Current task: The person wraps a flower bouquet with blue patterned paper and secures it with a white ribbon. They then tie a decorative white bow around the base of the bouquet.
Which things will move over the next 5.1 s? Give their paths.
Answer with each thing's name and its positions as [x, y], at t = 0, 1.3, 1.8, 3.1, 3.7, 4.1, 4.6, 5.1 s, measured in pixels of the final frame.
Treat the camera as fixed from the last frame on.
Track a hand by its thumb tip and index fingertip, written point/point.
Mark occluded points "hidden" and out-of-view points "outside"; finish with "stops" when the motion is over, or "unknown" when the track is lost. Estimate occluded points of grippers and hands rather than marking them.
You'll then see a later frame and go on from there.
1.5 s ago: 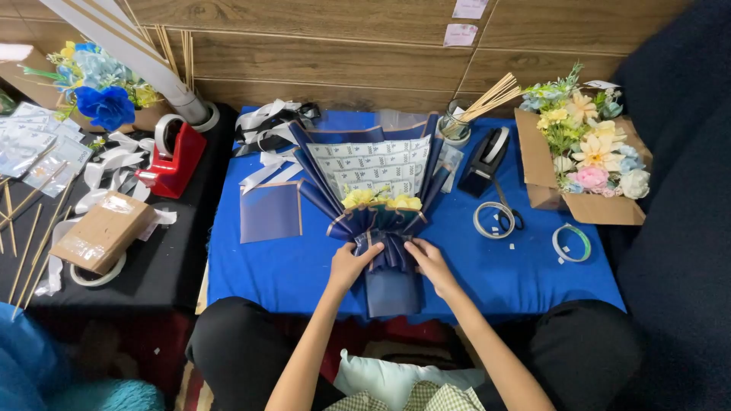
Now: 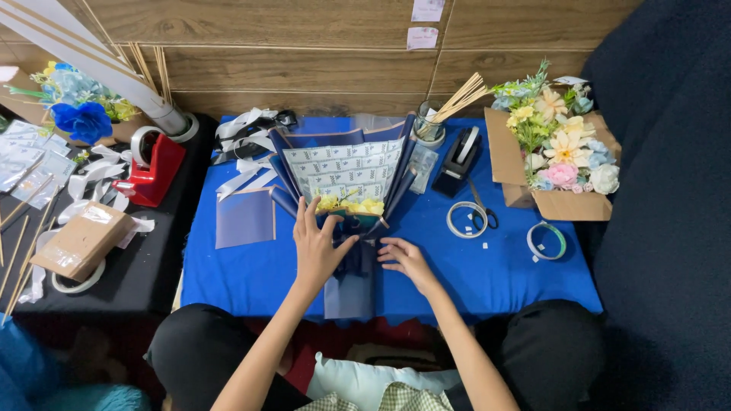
left hand: [356, 237]/[339, 223] [353, 237]/[346, 223] [350, 239]/[348, 220] [345, 240]/[351, 223] [342, 236]/[347, 222] [324, 221]/[322, 205] [327, 224]/[327, 210] [332, 225]/[329, 209]

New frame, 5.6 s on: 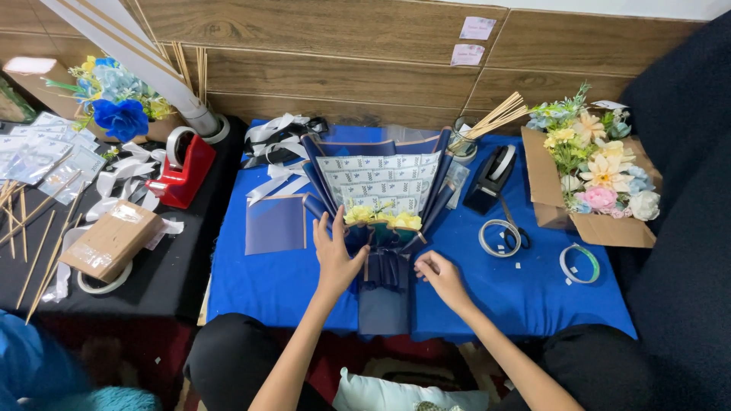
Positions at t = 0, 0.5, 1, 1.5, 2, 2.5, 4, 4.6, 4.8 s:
money bouquet in navy wrapping paper with yellow flowers: [382, 217] [383, 216] [383, 217] [382, 215] [381, 215] [381, 215] [385, 215] [404, 195] [414, 191]
left hand: [366, 246]/[341, 206] [362, 251]/[352, 215] [352, 245]/[345, 212] [320, 246]/[313, 245] [325, 245]/[330, 248] [327, 244]/[332, 248] [383, 263]/[370, 266] [388, 259]/[374, 247] [397, 255]/[382, 243]
right hand: [419, 263]/[415, 264] [421, 264]/[407, 258] [423, 264]/[407, 257] [418, 263]/[411, 257] [415, 264]/[409, 256] [414, 264]/[408, 258] [409, 266]/[413, 262] [418, 262]/[416, 246] [424, 258]/[420, 242]

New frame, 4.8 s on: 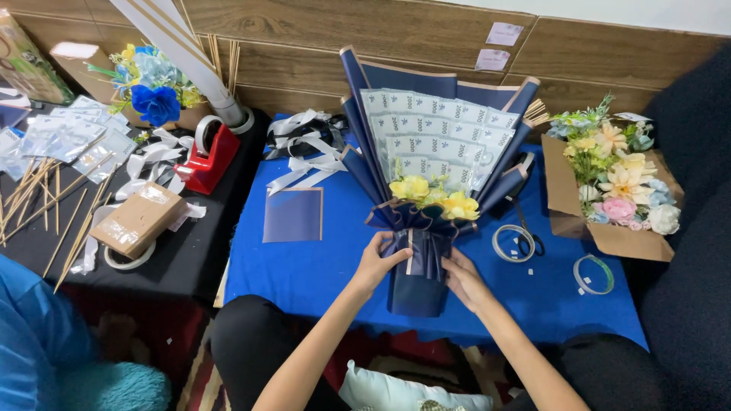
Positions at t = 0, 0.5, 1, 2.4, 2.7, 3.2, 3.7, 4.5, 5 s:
money bouquet in navy wrapping paper with yellow flowers: [432, 190] [466, 169] [474, 165] [460, 168] [457, 167] [483, 153] [500, 145] [458, 180] [494, 175]
white ribbon strip: hidden hidden hidden [312, 155] [316, 198] [355, 190] [372, 191] [377, 216] [440, 202]
left hand: [411, 251]/[396, 239] [333, 204]/[333, 204] [331, 189]/[323, 182] [317, 154]/[324, 147] [293, 175]/[297, 165] [358, 201]/[359, 150] [353, 160]/[374, 146] [363, 225]/[360, 215] [435, 189]/[452, 169]
right hand: [437, 256]/[433, 241] [470, 239]/[468, 225] [479, 238]/[476, 222] [470, 242]/[465, 227] [469, 243]/[463, 228] [484, 237]/[478, 222] [496, 231]/[490, 217] [468, 250]/[466, 231] [499, 251]/[497, 232]

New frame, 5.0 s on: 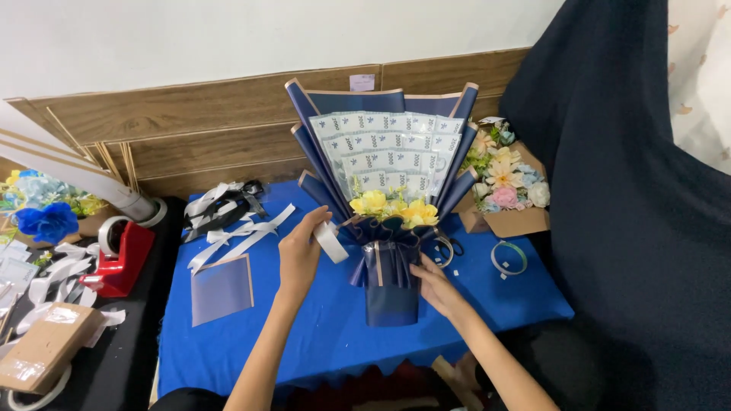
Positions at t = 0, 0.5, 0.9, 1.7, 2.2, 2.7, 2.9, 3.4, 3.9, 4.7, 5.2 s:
money bouquet in navy wrapping paper with yellow flowers: [391, 199] [408, 190] [374, 209] [296, 249] [270, 254] [276, 253] stops
white ribbon strip: [328, 239] [317, 264] [305, 284] [298, 300] [292, 304] [358, 270] [357, 270] [356, 269] [358, 270] [343, 278] [359, 278]
left hand: [321, 229]/[327, 208] [300, 254]/[294, 247] [290, 284]/[282, 276] [273, 296]/[271, 289] [279, 293]/[274, 289] [275, 308]/[262, 290] [270, 306]/[258, 286] [268, 290]/[254, 265] [276, 294]/[263, 266] [300, 287]/[287, 249] [310, 290]/[297, 252]
right hand: [408, 265]/[405, 248] [411, 257]/[409, 243] [394, 265]/[393, 254] [340, 286]/[347, 279] [329, 277]/[345, 276] [376, 260]/[386, 255] [378, 257]/[385, 255] [374, 259]/[378, 258] [381, 260]/[385, 260] [350, 278]/[348, 280] [366, 277]/[366, 278]

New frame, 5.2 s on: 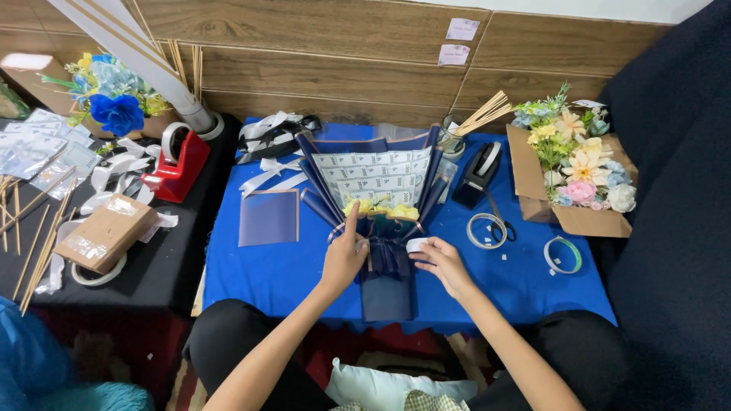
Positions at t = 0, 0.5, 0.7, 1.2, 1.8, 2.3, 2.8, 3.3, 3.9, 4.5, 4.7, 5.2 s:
white ribbon strip: [413, 244] [416, 246] [417, 248] [387, 246] [387, 243] [394, 241] [397, 245] stops
left hand: [362, 244]/[358, 204] [365, 232]/[359, 201] [366, 241]/[367, 212] [375, 256]/[383, 243] [377, 243]/[382, 239] [386, 240]/[389, 238] [389, 245]/[390, 248] [394, 252]/[394, 243] stops
right hand: [419, 245]/[418, 245] [443, 235]/[447, 225] [441, 230]/[440, 224] [404, 251]/[398, 247] [399, 258]/[394, 253] [398, 259]/[395, 254] [399, 260]/[394, 255] [409, 251]/[404, 246] [406, 254]/[401, 255] [410, 252]/[400, 252] [411, 252]/[398, 251] [428, 241]/[414, 234]

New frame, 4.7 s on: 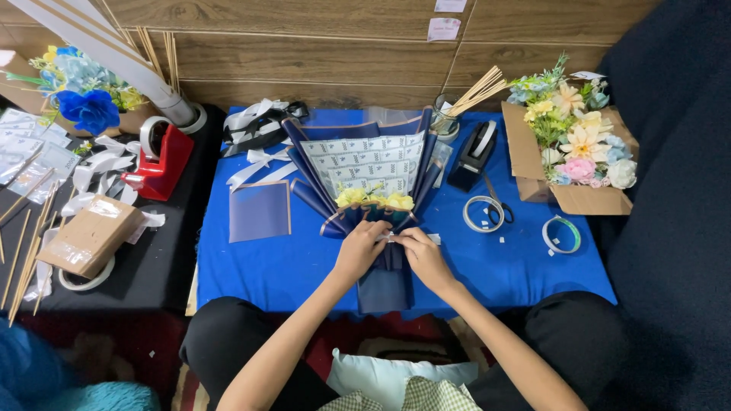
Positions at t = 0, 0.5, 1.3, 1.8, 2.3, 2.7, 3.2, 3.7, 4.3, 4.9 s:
white ribbon strip: [391, 236] [388, 237] [403, 241] [402, 240] [404, 242] [406, 242] [403, 241] [384, 235] stops
piece of clear tape: hidden hidden hidden hidden [466, 174] [471, 183] [406, 222] [386, 231] hidden hidden
right hand: [404, 241]/[391, 241] [421, 229]/[407, 222] [476, 159]/[472, 164] [467, 154]/[482, 162] [463, 174]/[464, 179] [467, 188]/[470, 193] [418, 226]/[409, 222] [397, 235]/[375, 193] [385, 235]/[371, 192] [383, 240]/[369, 197]

